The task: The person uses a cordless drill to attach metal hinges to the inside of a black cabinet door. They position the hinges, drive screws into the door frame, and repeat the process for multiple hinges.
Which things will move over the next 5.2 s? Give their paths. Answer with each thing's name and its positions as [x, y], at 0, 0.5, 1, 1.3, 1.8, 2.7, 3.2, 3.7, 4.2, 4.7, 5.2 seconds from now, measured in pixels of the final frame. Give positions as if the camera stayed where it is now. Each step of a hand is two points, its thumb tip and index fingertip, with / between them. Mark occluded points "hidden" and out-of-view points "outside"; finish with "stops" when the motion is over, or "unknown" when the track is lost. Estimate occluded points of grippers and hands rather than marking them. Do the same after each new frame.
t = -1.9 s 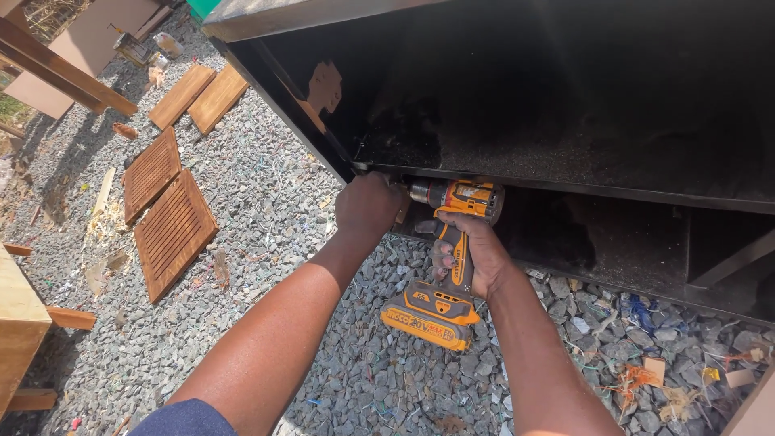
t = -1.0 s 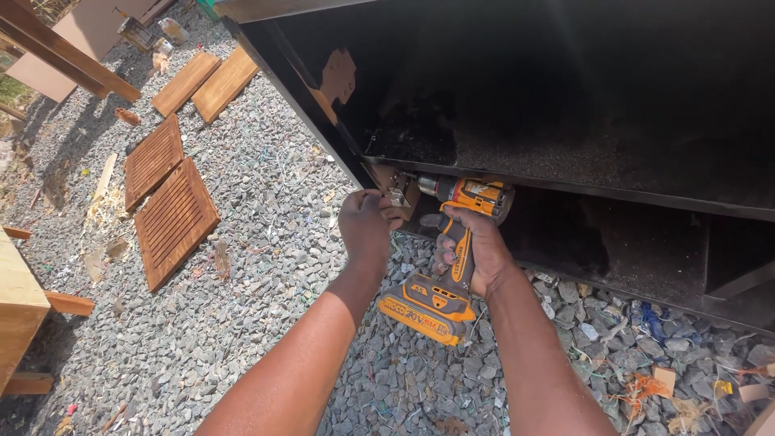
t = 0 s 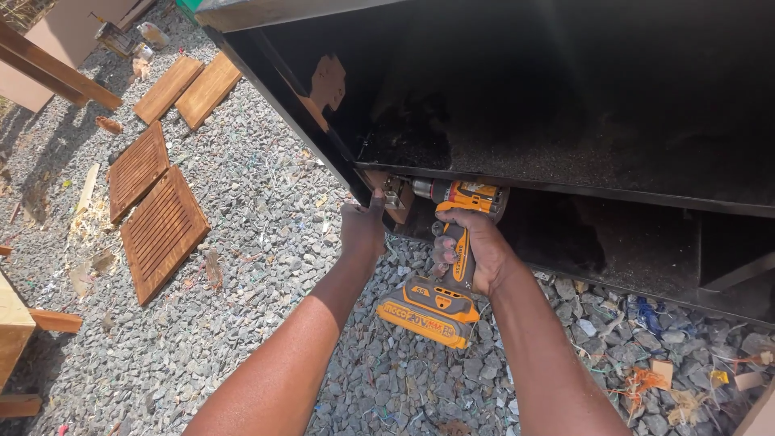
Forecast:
orange cordless drill: [454, 254] [459, 255] [466, 259] [472, 262] [482, 264] [480, 266] [490, 265] [497, 263] [458, 267] [449, 264] [452, 258]
left hand: [375, 193]/[369, 215] [390, 200]/[399, 211] [383, 194]/[383, 208] [385, 193]/[385, 205] [401, 197]/[403, 207] [387, 197]/[387, 206] [413, 204]/[414, 211] [408, 224]/[410, 225] [413, 205]/[395, 225] [389, 225]/[392, 230] [396, 221]/[395, 226]
right hand: [433, 217]/[440, 227] [437, 219]/[447, 229] [446, 218]/[457, 233] [454, 220]/[460, 237] [466, 222]/[470, 235] [466, 230]/[460, 239] [475, 231]/[477, 237] [481, 231]/[482, 234] [447, 236]/[447, 232] [438, 236]/[442, 232] [441, 232]/[442, 228]

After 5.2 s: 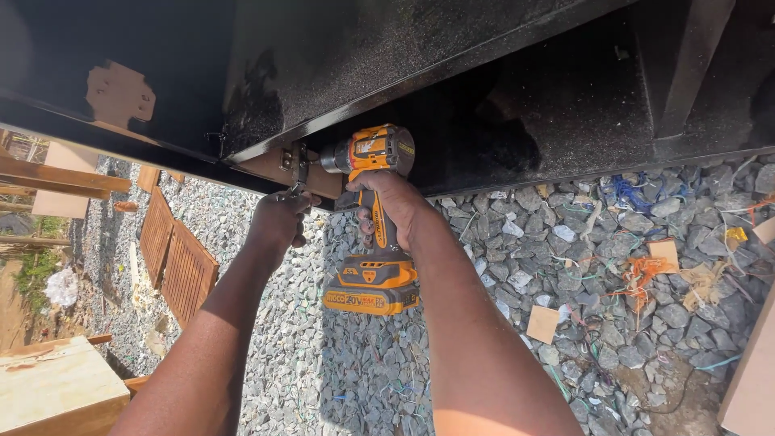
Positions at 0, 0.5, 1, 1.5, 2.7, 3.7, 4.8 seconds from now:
orange cordless drill: [375, 216] [380, 217] [374, 218] [369, 215] [386, 217] [435, 210] [486, 284]
silver cabinet hinge: [297, 172] [300, 169] [299, 168] [298, 172] [295, 167] [326, 188] [328, 205]
left hand: [307, 200]/[311, 205] [307, 197]/[310, 203] [309, 196]/[312, 204] [332, 195]/[343, 203] [313, 165]/[324, 170] [347, 191]/[358, 181] [358, 229]/[363, 228]
right hand: [347, 193]/[356, 188] [354, 199]/[359, 193] [350, 193]/[355, 188] [345, 187]/[346, 190] [351, 191]/[365, 186] [392, 186]/[408, 180] [462, 295]/[449, 264]

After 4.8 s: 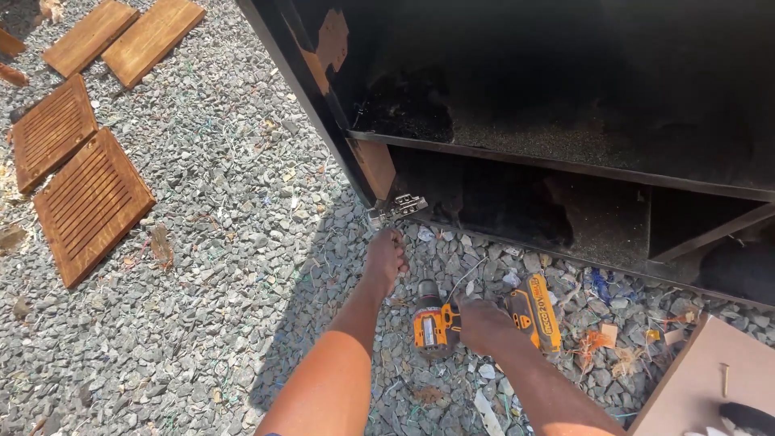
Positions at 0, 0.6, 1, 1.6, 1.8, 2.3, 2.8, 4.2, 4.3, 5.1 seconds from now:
orange cordless drill: [482, 322] [466, 328] stops
silver cabinet hinge: [397, 210] [452, 237] [625, 308] outside [732, 374] [711, 343] [774, 354] outside outside outside
left hand: [391, 237]/[399, 239] [429, 214]/[432, 237] [573, 281]/[577, 303] [773, 401]/[745, 405] [683, 334]/[670, 339] [683, 317]/[678, 335] [738, 334]/[672, 319] outside/[752, 393] [771, 342]/outside outside/[744, 394]
right hand: [471, 326]/[459, 297] [467, 252]/[469, 216] [646, 313]/[639, 307] outside [761, 399]/[752, 380] [739, 380]/[725, 371] outside outside outside outside

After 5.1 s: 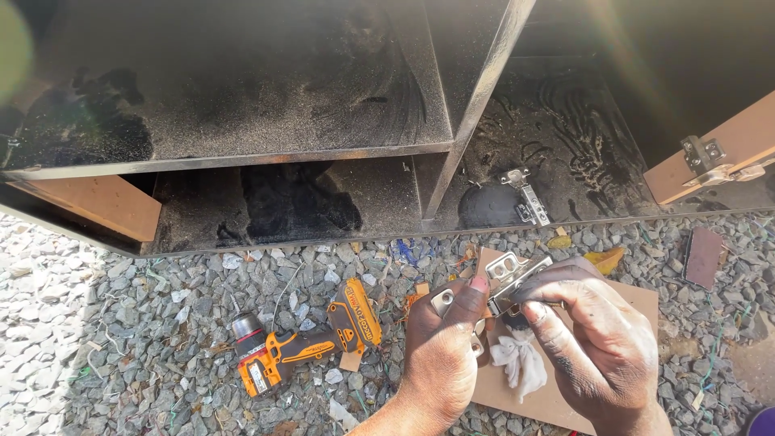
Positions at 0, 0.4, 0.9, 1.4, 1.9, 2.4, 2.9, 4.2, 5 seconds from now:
silver cabinet hinge: [494, 287] [496, 287] [500, 291] [500, 293] [497, 283] [468, 293] [489, 267] [579, 153] [579, 153]
silver cabinet hinge: [526, 197] [526, 197] [526, 197] [526, 197] [526, 197] [526, 197] [526, 197] [540, 184] [551, 171]
left hand: [481, 282]/[468, 322] [484, 283]/[487, 312] [488, 287]/[491, 311] [488, 290]/[499, 315] [476, 276]/[478, 315] [454, 255]/[457, 291] [429, 294]/[437, 310] [464, 291]/[485, 292] [464, 216]/[462, 203]
right hand: [534, 306]/[527, 298] [535, 307]/[526, 299] [541, 313]/[533, 300] [546, 317]/[534, 308] [591, 305]/[559, 299] [489, 307]/[490, 285] [501, 235]/[509, 236] [542, 198]/[565, 202] [548, 251]/[554, 238]

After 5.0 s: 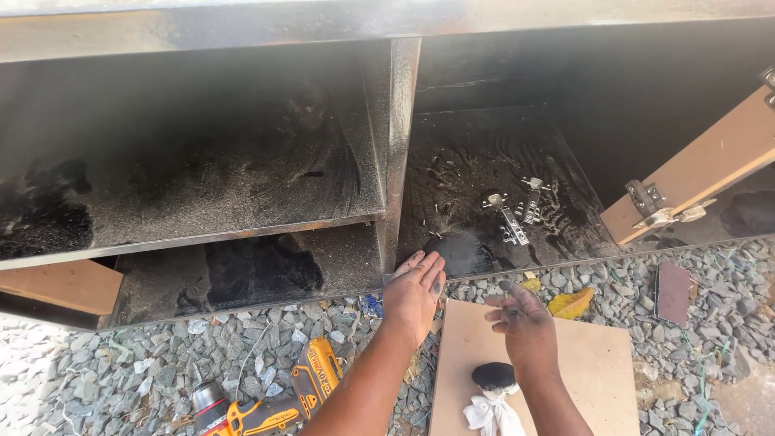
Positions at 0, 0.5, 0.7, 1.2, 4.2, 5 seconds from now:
orange cordless drill: [272, 408] [272, 408] [272, 408] [272, 408] [533, 406] [548, 340]
long brass screw: hidden [476, 281] [474, 274] [466, 280] [625, 350] [619, 347]
left hand: [424, 268]/[424, 254] [419, 289]/[426, 273] [409, 323]/[415, 312] [408, 341]/[401, 337] [596, 417]/[562, 424] [589, 294]/[588, 316]
right hand: [508, 300]/[516, 284] [478, 286]/[483, 277] [474, 287]/[479, 277] [469, 295]/[472, 286] [606, 372]/[606, 373] [582, 350]/[579, 338]

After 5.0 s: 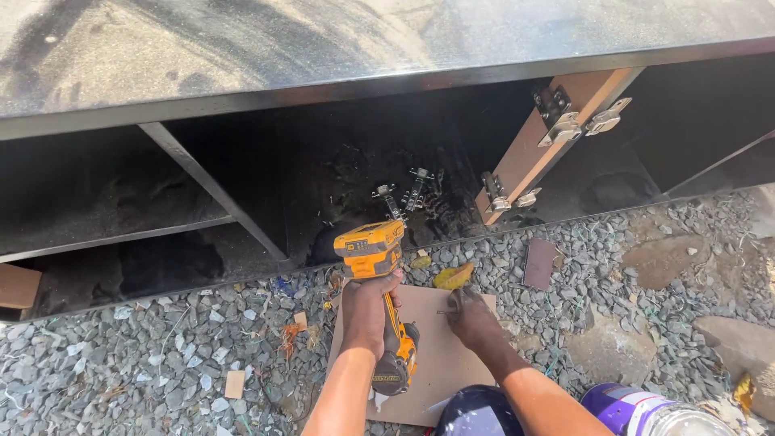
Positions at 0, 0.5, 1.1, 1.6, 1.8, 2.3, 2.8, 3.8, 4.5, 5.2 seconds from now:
orange cordless drill: [381, 309] [384, 309] [389, 311] [396, 304] [393, 306] [383, 282] [435, 264] [457, 187] [453, 183] [447, 178]
long brass screw: [446, 311] hidden hidden hidden hidden [58, 212] hidden hidden hidden hidden
left hand: [400, 273]/[397, 290] [402, 274]/[399, 286] [404, 275]/[397, 282] [407, 272]/[401, 276] [405, 269]/[402, 270] [370, 251]/[366, 252] [417, 291]/[412, 304] [481, 150]/[478, 154] [472, 163]/[487, 156] [466, 168]/[457, 171]
right hand: [450, 314]/[453, 304] [436, 318]/[444, 309] [445, 318]/[449, 312] [452, 293]/[451, 295] [437, 241]/[435, 245] [454, 246]/[472, 253] [480, 235]/[472, 238] [545, 116]/[590, 124] [544, 121]/[594, 121] [542, 118]/[606, 107]

